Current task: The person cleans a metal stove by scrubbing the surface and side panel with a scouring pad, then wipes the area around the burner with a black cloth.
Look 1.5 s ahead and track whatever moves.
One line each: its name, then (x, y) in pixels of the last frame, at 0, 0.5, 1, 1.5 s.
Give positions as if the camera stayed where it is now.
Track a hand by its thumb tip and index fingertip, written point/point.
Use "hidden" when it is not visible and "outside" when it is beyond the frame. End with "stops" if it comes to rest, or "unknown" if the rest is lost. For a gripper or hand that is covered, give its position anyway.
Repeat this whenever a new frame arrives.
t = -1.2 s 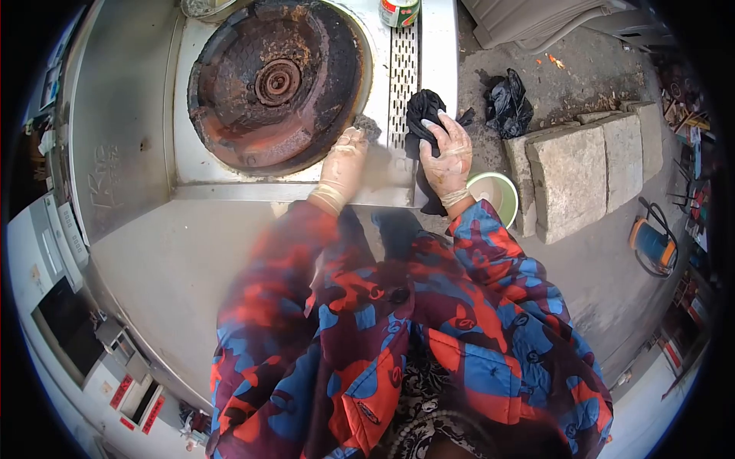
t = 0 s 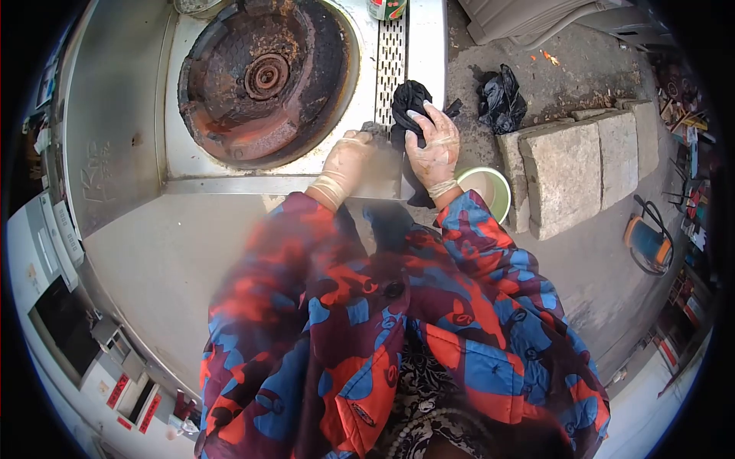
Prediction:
steel wool scouring pad: (373, 132) (374, 147) (383, 102) (376, 138)
left hand: (360, 157)/(373, 150) (365, 173)/(378, 166) (375, 129)/(385, 125) (364, 165)/(374, 157)

